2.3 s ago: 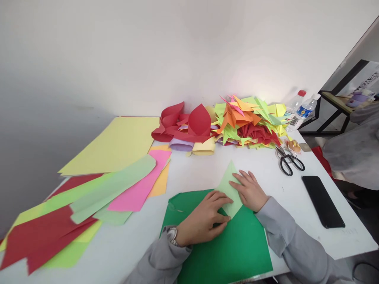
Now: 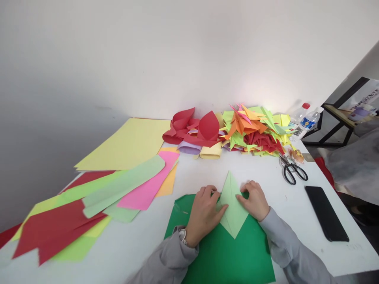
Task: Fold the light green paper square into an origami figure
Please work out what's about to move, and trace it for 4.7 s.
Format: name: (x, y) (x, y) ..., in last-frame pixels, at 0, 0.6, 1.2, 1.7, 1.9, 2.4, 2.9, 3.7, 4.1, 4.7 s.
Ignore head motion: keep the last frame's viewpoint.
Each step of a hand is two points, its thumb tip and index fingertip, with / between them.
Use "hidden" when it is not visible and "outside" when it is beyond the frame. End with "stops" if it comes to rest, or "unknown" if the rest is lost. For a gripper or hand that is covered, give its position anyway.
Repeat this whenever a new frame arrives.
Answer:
light green folded origami paper: (232, 205) (230, 205) (219, 193) (230, 204) (231, 207) (229, 201) (232, 202) (231, 191) stops
left hand: (224, 203)/(221, 199) (233, 210)/(229, 197) (217, 191)/(216, 194) (226, 197)/(226, 198) (228, 199)/(226, 206) (220, 196)/(219, 193) (232, 230)/(232, 207) (219, 200)/(229, 193) (224, 205)/(231, 192) (217, 196)/(227, 187)
right hand: (239, 193)/(242, 194) (239, 192)/(233, 187) (237, 196)/(236, 179) (234, 200)/(234, 199) (235, 200)/(237, 199) (238, 191)/(238, 187) (240, 188)/(237, 188) (223, 219)/(220, 211) (223, 216)/(222, 202) (221, 223)/(221, 199)

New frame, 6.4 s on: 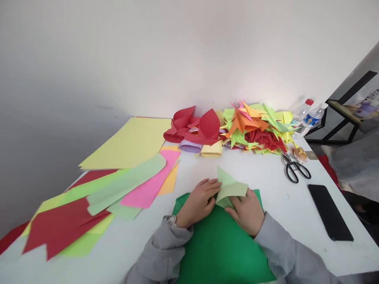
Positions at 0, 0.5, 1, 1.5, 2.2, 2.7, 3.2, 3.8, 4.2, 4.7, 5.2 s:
left hand: (212, 195)/(224, 189) (217, 197)/(227, 183) (212, 192)/(222, 182) (217, 193)/(225, 183) (218, 204)/(223, 185) (221, 205)/(224, 186) (227, 213)/(229, 196) (230, 210)/(230, 194) (232, 210)/(228, 194) (230, 211)/(232, 199) (217, 195)/(217, 185)
right hand: (225, 208)/(226, 193) (228, 203)/(229, 190) (226, 195)/(224, 182) (225, 197)/(224, 182) (228, 197)/(224, 188) (229, 198)/(223, 189) (229, 198)/(228, 195) (231, 199)/(230, 199) (232, 200)/(231, 202) (234, 199)/(227, 189) (234, 199)/(225, 186)

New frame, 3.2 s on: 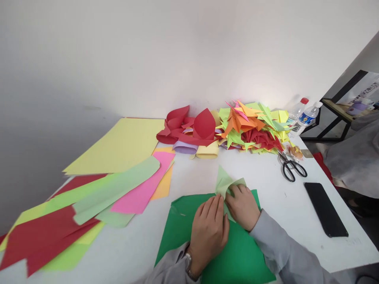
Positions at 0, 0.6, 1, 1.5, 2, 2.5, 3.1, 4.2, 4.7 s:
left hand: (224, 215)/(226, 198) (227, 211)/(227, 196) (229, 212)/(225, 195) (227, 213)/(229, 200) (214, 197)/(214, 187) (210, 193)/(214, 188) (215, 199)/(216, 187) (224, 211)/(226, 193) (227, 212)/(227, 193)
right hand: (226, 200)/(225, 196) (229, 200)/(227, 200) (229, 201)/(228, 204) (231, 201)/(224, 190) (231, 200)/(222, 187) (224, 202)/(217, 191) (220, 204)/(214, 191) (226, 201)/(219, 188) (229, 199)/(222, 187)

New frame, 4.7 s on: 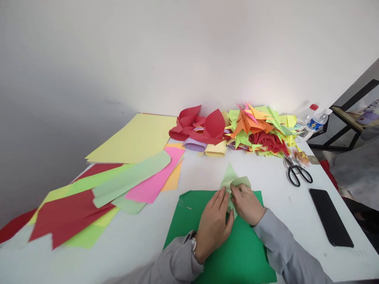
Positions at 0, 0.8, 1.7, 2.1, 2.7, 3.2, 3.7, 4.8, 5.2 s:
left hand: (231, 210)/(233, 191) (232, 203)/(228, 191) (228, 185)/(230, 186) (226, 186)/(230, 185) (223, 190)/(229, 186) (226, 187)/(228, 189) (228, 189)/(231, 189) (233, 192)/(235, 192) (234, 192)/(236, 193)
right hand: (234, 198)/(227, 185) (237, 200)/(234, 206) (236, 201)/(228, 195) (234, 200)/(229, 192) (235, 198)/(229, 192) (234, 198)/(228, 190) (234, 199)/(224, 190) (232, 199)/(228, 194) (232, 199)/(230, 196)

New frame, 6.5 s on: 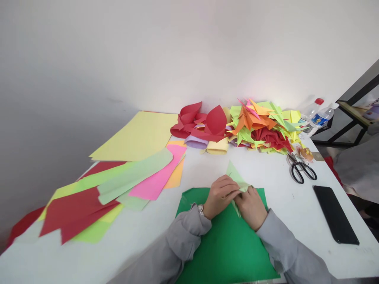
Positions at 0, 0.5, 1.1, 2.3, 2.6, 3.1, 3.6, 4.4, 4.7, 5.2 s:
left hand: (242, 190)/(242, 191) (244, 192)/(243, 192) (248, 194)/(247, 192) (248, 196)/(250, 195) (248, 196)/(249, 195) (249, 197)/(250, 199) (249, 199)/(251, 198) (245, 196)/(246, 199) (247, 198)/(248, 201) (230, 183)/(235, 184)

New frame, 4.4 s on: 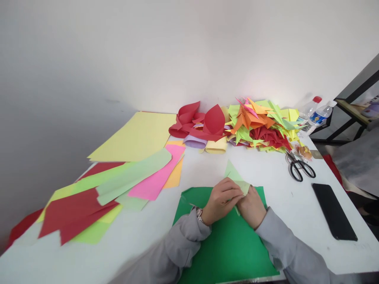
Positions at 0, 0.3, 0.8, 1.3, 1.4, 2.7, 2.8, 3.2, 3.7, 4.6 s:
light green folded origami paper: (237, 180) (237, 180) (236, 183) (233, 184) (233, 183) (234, 187) stops
left hand: (244, 194)/(245, 197) (245, 196)/(246, 199) (229, 182)/(233, 182) (225, 188)/(225, 185) (225, 188)/(225, 185) (227, 189)/(226, 185) (227, 189)/(226, 184) (226, 188)/(224, 187) (225, 186)/(224, 190) (224, 190)/(226, 191)

